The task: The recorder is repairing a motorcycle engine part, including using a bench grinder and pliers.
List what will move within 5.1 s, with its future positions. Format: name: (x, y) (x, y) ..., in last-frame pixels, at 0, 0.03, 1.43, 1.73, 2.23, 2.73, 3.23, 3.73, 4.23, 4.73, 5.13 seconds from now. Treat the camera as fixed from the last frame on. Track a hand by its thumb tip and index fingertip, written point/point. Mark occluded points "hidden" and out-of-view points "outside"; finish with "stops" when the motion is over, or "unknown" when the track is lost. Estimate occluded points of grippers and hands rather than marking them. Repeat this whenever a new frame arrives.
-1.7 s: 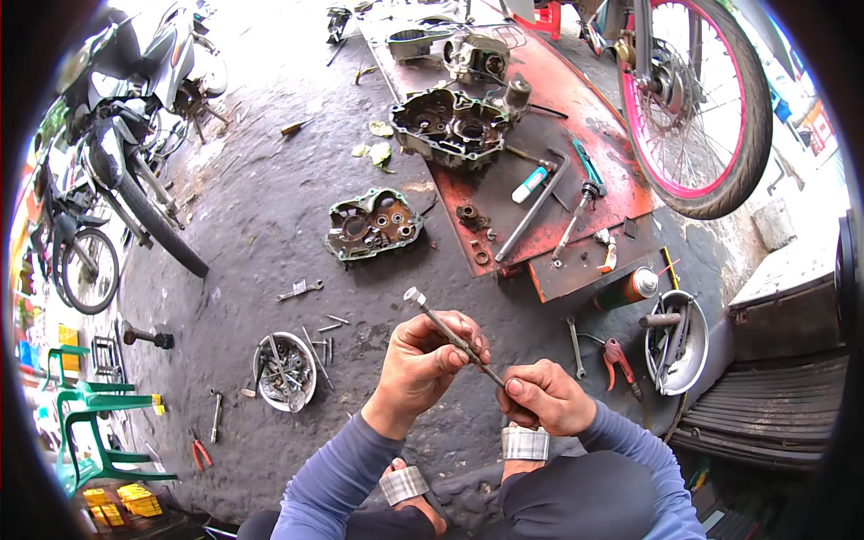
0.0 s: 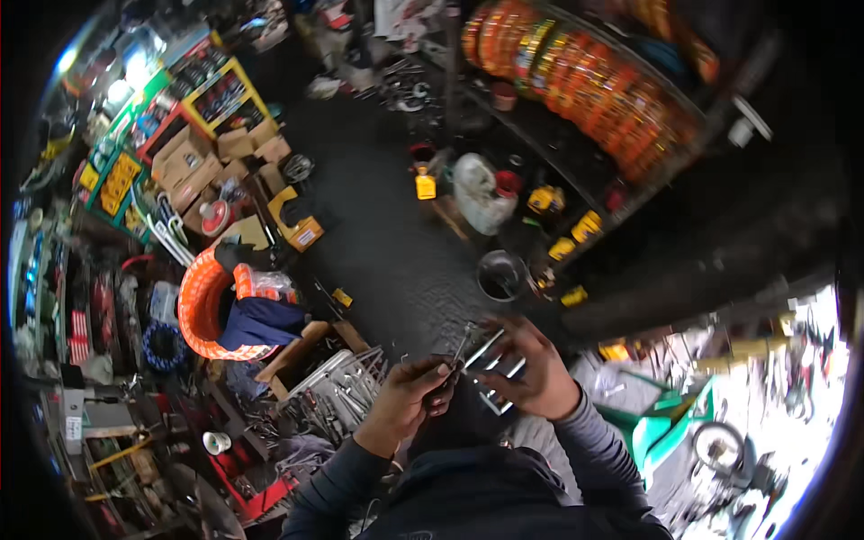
thin metal rod: (460, 351) (451, 319) (282, 44) (275, 38) (261, 24) (252, 16) (251, 10) (252, 8) (265, 10) (274, 15) (272, 18)
left hand: (444, 370)/(453, 370) (436, 342)/(445, 343) (277, 46)/(278, 44) (271, 41)/(273, 39) (257, 24)/(259, 23) (251, 16)/(251, 17) (250, 9)/(250, 10) (251, 8)/(252, 8) (256, 17)/(255, 18) (258, 22)/(258, 23) (266, 23)/(267, 23)
right hand: (488, 374)/(493, 338) (472, 337)/(474, 302) (286, 44)/(284, 45) (277, 36)/(277, 36) (263, 23)/(262, 24) (253, 14)/(252, 15) (254, 10)/(252, 10) (254, 7)/(254, 8) (267, 8)/(268, 9) (275, 14)/(276, 15) (273, 18)/(274, 18)

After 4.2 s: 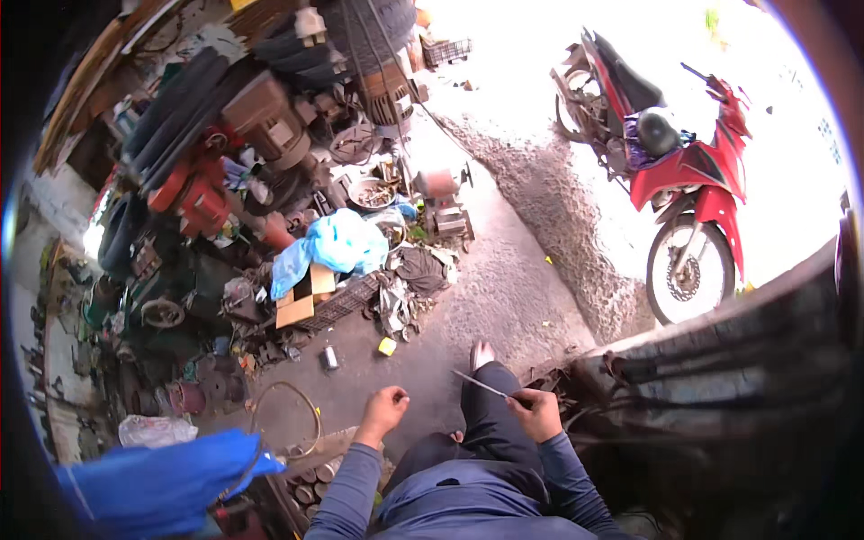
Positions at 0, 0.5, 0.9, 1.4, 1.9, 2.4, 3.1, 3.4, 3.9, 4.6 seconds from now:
thin metal rod: (486, 386) (462, 224) (447, 218) (459, 224) (451, 211) (457, 214) (500, 170) (492, 156) (475, 124) (427, 48)
power cord with white plug: (402, 74) (402, 74) (402, 74) (402, 74) (402, 74) (402, 74) (402, 74) (402, 74) (397, 61) outside
left hand: (406, 399)/(403, 395) (401, 339)/(401, 340) (430, 273)/(431, 276) (430, 241)/(433, 239) (442, 252)/(442, 251) (444, 224)/(442, 228) (452, 167)/(452, 167) (437, 136)/(434, 140) (428, 142)/(428, 143) (334, 77)/(285, 85)
right hand: (509, 401)/(513, 398) (473, 228)/(477, 232) (454, 222)/(457, 226) (456, 224)/(460, 225) (461, 216)/(463, 217) (466, 219)/(470, 223) (501, 185)/(500, 185) (503, 191)/(506, 189) (500, 189)/(508, 187) (434, 49)/(428, 48)

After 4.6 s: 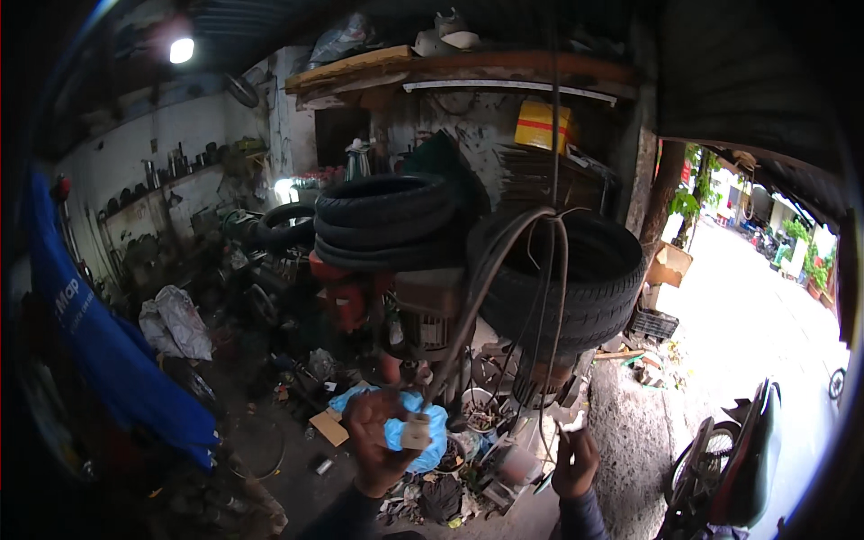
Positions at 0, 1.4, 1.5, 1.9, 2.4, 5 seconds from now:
thin metal rod: (562, 435) hidden hidden (610, 1) outside outside
power cord with white plug: (466, 317) (376, 213) (409, 80) outside outside (559, 2)
left hand: (423, 440)/(384, 404) (372, 194)/(351, 156) (386, 90)/(390, 59) outside unknown
right hand: (565, 441)/(562, 435) (420, 210)/(404, 162) (419, 117)/(420, 84) (554, 28)/(553, 33) (602, 14)/(591, 25) outside/(555, 1)

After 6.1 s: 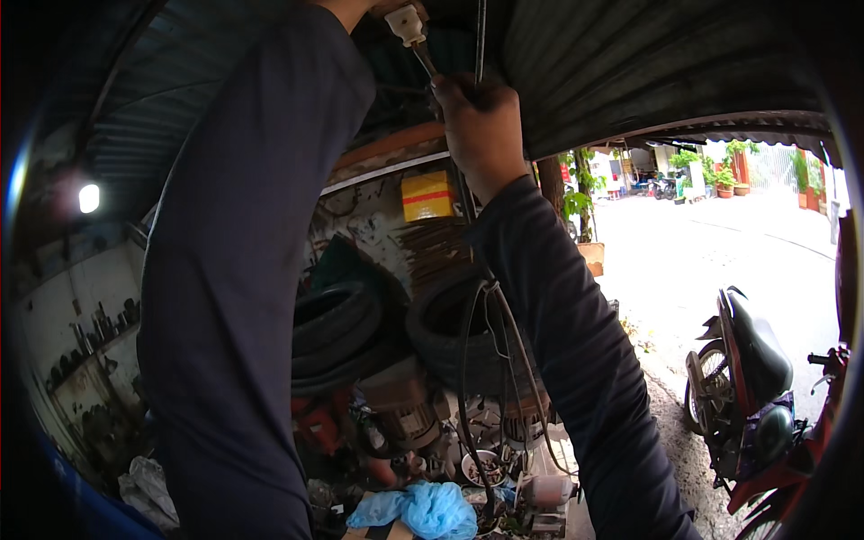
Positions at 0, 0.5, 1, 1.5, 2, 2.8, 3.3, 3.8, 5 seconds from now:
thin metal rod: (481, 43) (601, 437) outside outside (561, 522) (534, 536) (546, 523) (599, 474) (521, 521)
power cord with white plug: (435, 78) (483, 257) (593, 452) stops
left hand: outside (358, 191)/(347, 186) (283, 385)/(284, 382) outside outside (533, 514)/(524, 516) (528, 519)/(523, 519) (539, 518)/(521, 506) (539, 519)/(526, 505)
right hand: (437, 82)/(434, 99) (424, 75)/(427, 88) (639, 287)/(635, 277) outside (563, 535)/(563, 526) outside/(546, 536) (563, 526)/(561, 521) (611, 481)/(611, 478) (536, 525)/(538, 523)

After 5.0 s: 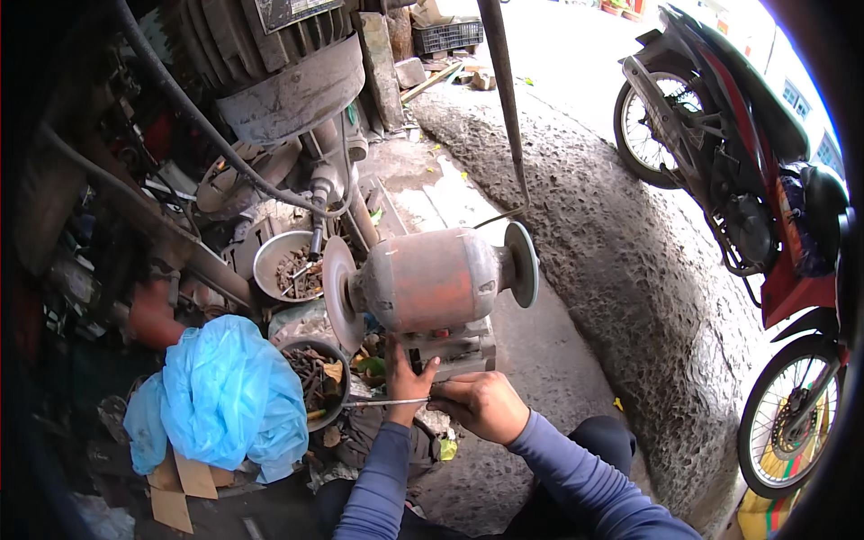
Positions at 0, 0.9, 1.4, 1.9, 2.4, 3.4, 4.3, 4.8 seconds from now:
thin metal rod: (391, 401) (343, 373) (344, 361) (346, 354) (349, 360) (359, 354) stops
left hand: (438, 360)/(397, 331) (302, 365)/(311, 371) (330, 364)/(312, 350) (320, 350)/(312, 340) (316, 343)/(319, 347) (333, 339)/(337, 349) stops
right hand: (440, 408)/(441, 397) (385, 381)/(389, 373) (379, 371)/(386, 367) (378, 364)/(389, 361) (378, 373)/(387, 366) (378, 361)/(394, 357) (380, 358)/(400, 352) (381, 355)/(402, 350)

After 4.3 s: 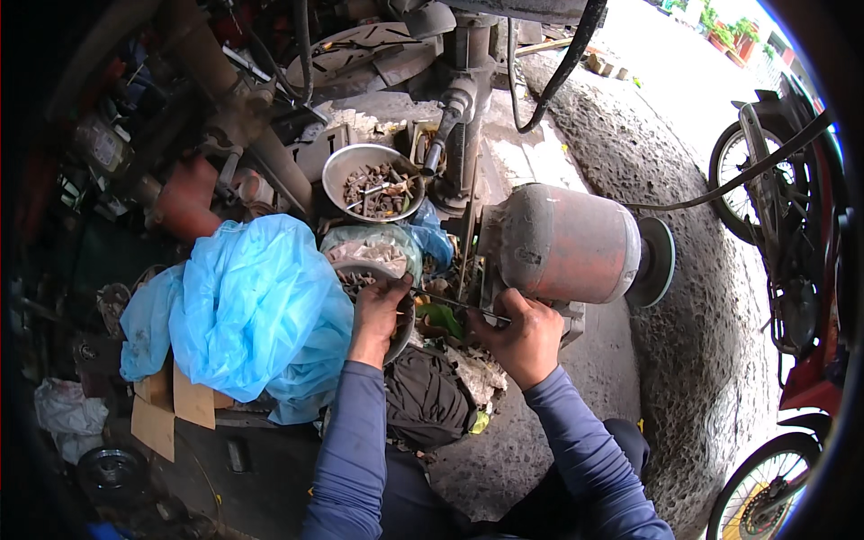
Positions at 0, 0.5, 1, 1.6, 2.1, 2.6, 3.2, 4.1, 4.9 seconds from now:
thin metal rod: (452, 302) (453, 301) (455, 301) (456, 301) (455, 300) (455, 300) (452, 300) (457, 340) (463, 394)
left hand: (411, 274)/(407, 287) (410, 272)/(406, 286) (411, 271)/(407, 285) (410, 271)/(405, 282) (406, 272)/(402, 283) (403, 271)/(400, 285) (398, 271)/(397, 284) (402, 322)/(398, 321) (406, 393)/(394, 382)
right hand: (480, 313)/(506, 313) (480, 310)/(507, 311) (480, 311)/(509, 313) (482, 310)/(509, 309) (480, 309)/(507, 309) (478, 307)/(505, 308) (473, 310)/(499, 307) (495, 355)/(510, 347) (497, 407)/(530, 393)

